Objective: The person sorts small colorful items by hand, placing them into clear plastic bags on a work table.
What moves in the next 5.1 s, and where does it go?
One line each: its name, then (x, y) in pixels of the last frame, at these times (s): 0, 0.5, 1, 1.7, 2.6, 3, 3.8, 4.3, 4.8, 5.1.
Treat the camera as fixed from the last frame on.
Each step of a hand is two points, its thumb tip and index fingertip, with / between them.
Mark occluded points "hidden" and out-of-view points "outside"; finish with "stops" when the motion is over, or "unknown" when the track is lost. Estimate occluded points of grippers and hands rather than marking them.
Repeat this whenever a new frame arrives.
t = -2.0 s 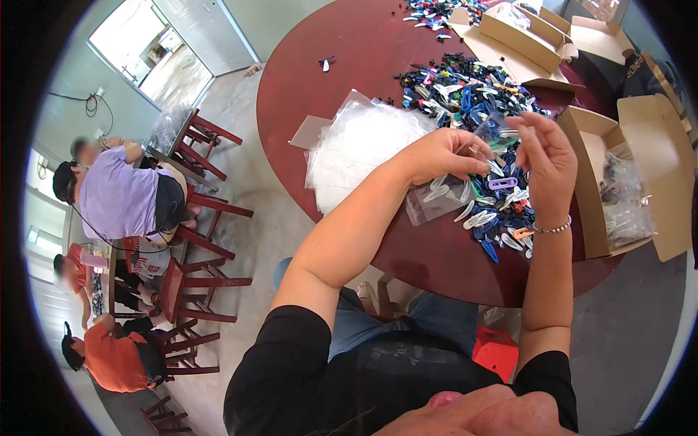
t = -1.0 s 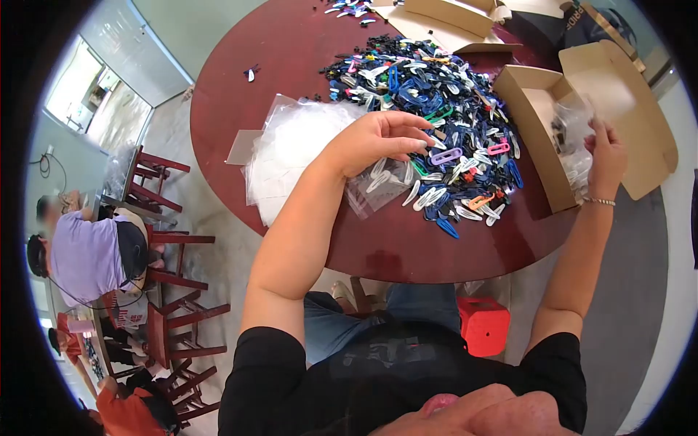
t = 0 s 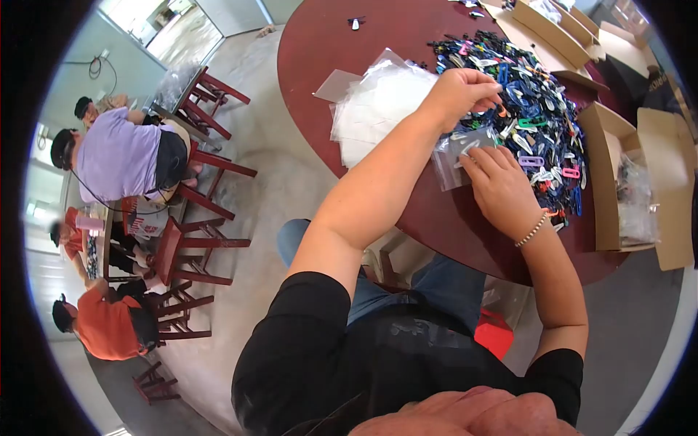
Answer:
clear plastic bag with white hair clips: (458, 159) (521, 112) (527, 120) (539, 126) (537, 132) (527, 117) (529, 114) (537, 123) stops
small black hair clips: hidden hidden hidden hidden hidden (573, 137) (575, 130) (576, 123) (575, 118) (569, 114)
left hand: (498, 85)/(497, 89) (497, 66)/(520, 90) (517, 125)/(517, 130) (516, 149)/(531, 146) (522, 154)/(527, 146) (521, 142)/(522, 135) (522, 134)/(523, 134) (526, 142)/(524, 142) (528, 145)/(527, 145) (530, 150)/(529, 145)
right hand: (479, 180)/(470, 162) (546, 115)/(538, 111) (542, 130)/(552, 110) (533, 139)/(533, 127) (550, 137)/(551, 132) (566, 146)/(575, 142) (574, 131)/(573, 127) (575, 131)/(576, 114) (573, 124)/(573, 112) (569, 121)/(567, 108)

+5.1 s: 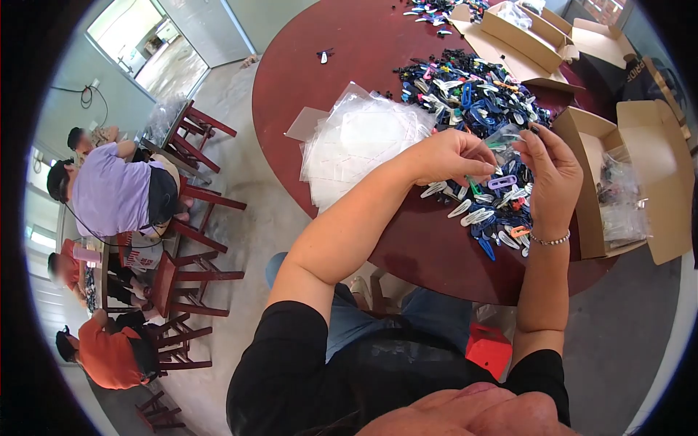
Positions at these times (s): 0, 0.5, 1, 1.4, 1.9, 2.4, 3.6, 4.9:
clear plastic bag with white hair clips: (502, 145) (501, 146) (497, 150) (502, 160) (504, 165) (501, 167) (500, 173) (502, 173)
small black hair clips: (532, 129) (530, 130) (515, 143) (520, 147) (518, 155) (515, 161) (511, 160) (516, 162)
left hand: (493, 172)/(495, 167) (495, 179)/(498, 169) (491, 180)/(497, 171) (492, 179)/(498, 170) (490, 182)/(498, 174) (490, 183)/(499, 175) (490, 182)/(496, 181) (491, 184)/(495, 181)
right hand: (532, 137)/(530, 123) (530, 136)/(527, 125) (512, 150)/(511, 141) (517, 153)/(518, 143) (517, 164)/(516, 157) (519, 167)/(518, 152) (517, 164)/(514, 157) (525, 168)/(521, 156)

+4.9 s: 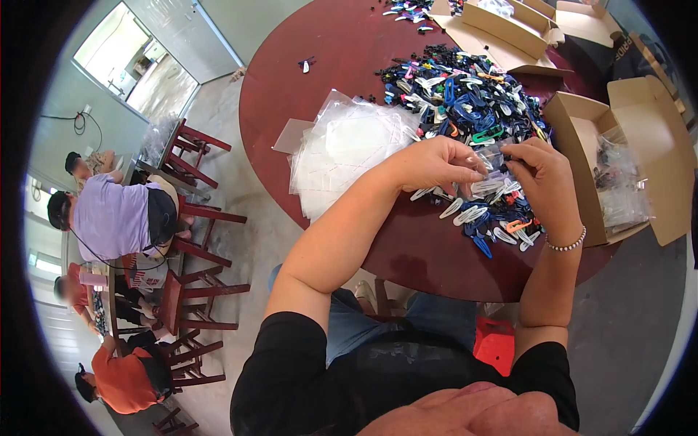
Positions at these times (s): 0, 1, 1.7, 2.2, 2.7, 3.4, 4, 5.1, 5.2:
clear plastic bag with white hair clips: (490, 169) (486, 166) (487, 171) (488, 177) (489, 173) (477, 130) (479, 135) (458, 118) (458, 119)
left hand: (479, 181)/(484, 177) (477, 171)/(483, 174) (478, 177)/(483, 174) (476, 191)/(487, 183) (474, 203)/(493, 190) (475, 166)/(481, 160) (475, 164)/(480, 159) (463, 135)/(472, 140) (463, 135)/(472, 139)
right hand: (513, 161)/(508, 150) (500, 166)/(500, 160) (502, 174)/(498, 166) (497, 171)/(491, 159) (489, 182)/(484, 175) (531, 187)/(529, 171) (540, 200)/(542, 186) (529, 187)/(532, 170) (531, 187)/(535, 176)

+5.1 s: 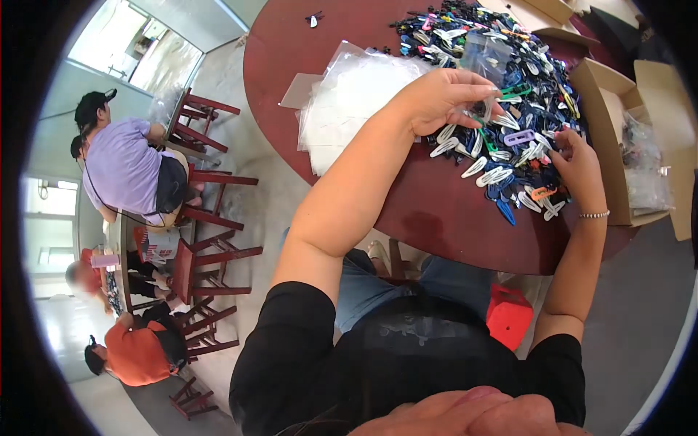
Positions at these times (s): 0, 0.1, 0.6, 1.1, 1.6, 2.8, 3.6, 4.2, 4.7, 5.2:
clear plastic bag with white hair clips: (483, 70) (484, 71) (487, 74) (489, 74) (492, 76) (487, 73) (500, 81) (502, 76) (547, 91) (643, 153)
left hand: (490, 88)/(498, 95) (490, 88)/(498, 94) (491, 93)/(499, 97) (492, 96)/(499, 99) (496, 100)/(500, 103) (495, 91)/(504, 100) (503, 107)/(507, 110) (506, 110)/(509, 109) (501, 108)/(508, 107) (503, 114)/(507, 112)
right hand: (555, 153)/(559, 135) (557, 154)/(561, 142) (573, 160)/(574, 151) (567, 159)/(570, 153) (560, 159)/(563, 140) (565, 130)/(561, 123) (565, 117)/(565, 105) (526, 79)/(523, 63) (564, 94)/(561, 99) (658, 158)/(655, 157)

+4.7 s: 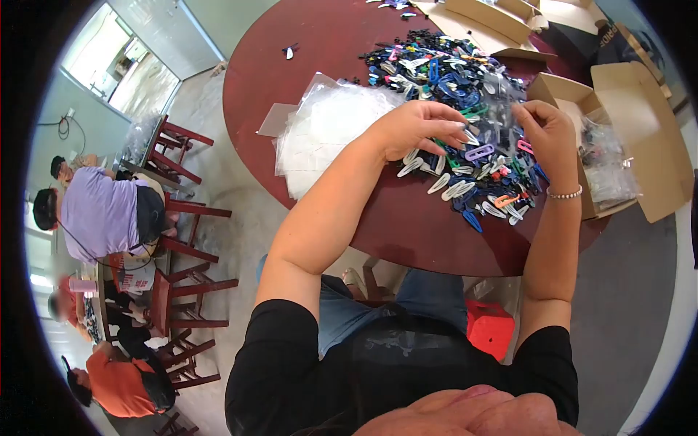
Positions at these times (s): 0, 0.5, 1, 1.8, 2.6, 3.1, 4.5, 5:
clear plastic bag with white hair clips: (502, 107) (601, 149) (605, 150) (608, 167) stops
small clear plastic bag: hidden hidden hidden hidden (437, 108) (475, 100) (468, 125) (467, 117)
left hand: (460, 126)/(466, 125) (462, 132)/(466, 130) (464, 131)/(466, 131) (384, 60)/(390, 64) (404, 68)/(412, 86) (432, 80)/(446, 128) (459, 134)/(457, 134) (456, 125)/(455, 122)
right hand: (517, 107)/(515, 112) (617, 150)/(614, 151) (602, 165)/(602, 162) (389, 130)/(381, 125) (475, 112)/(470, 101) (497, 108)/(497, 100) (475, 126)/(472, 99) (483, 127)/(482, 118)

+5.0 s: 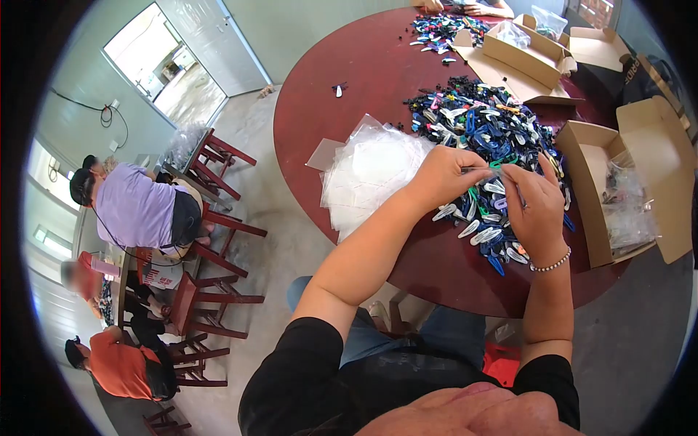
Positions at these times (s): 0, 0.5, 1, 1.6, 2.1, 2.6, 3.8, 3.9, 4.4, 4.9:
small clear plastic bag: (496, 170) (502, 163) (501, 156) (500, 166) (501, 169) (490, 170) (484, 188) (484, 184) (485, 189) (487, 183)
left hand: (487, 177)/(486, 173) (482, 177)/(484, 177) (483, 176)/(482, 179) (488, 186)/(486, 186) (487, 186)/(488, 184) (483, 179)/(488, 173) (486, 207)/(500, 170) (484, 201)/(497, 170) (476, 201)/(495, 175) (478, 198)/(494, 177)
right hand: (509, 181)/(508, 173) (515, 172)/(518, 148) (526, 165)/(535, 142) (527, 163)/(533, 150) (505, 179)/(519, 155) (507, 180)/(506, 171) (481, 211)/(482, 199) (483, 211)/(480, 199) (489, 202)/(476, 191) (486, 216)/(476, 190)

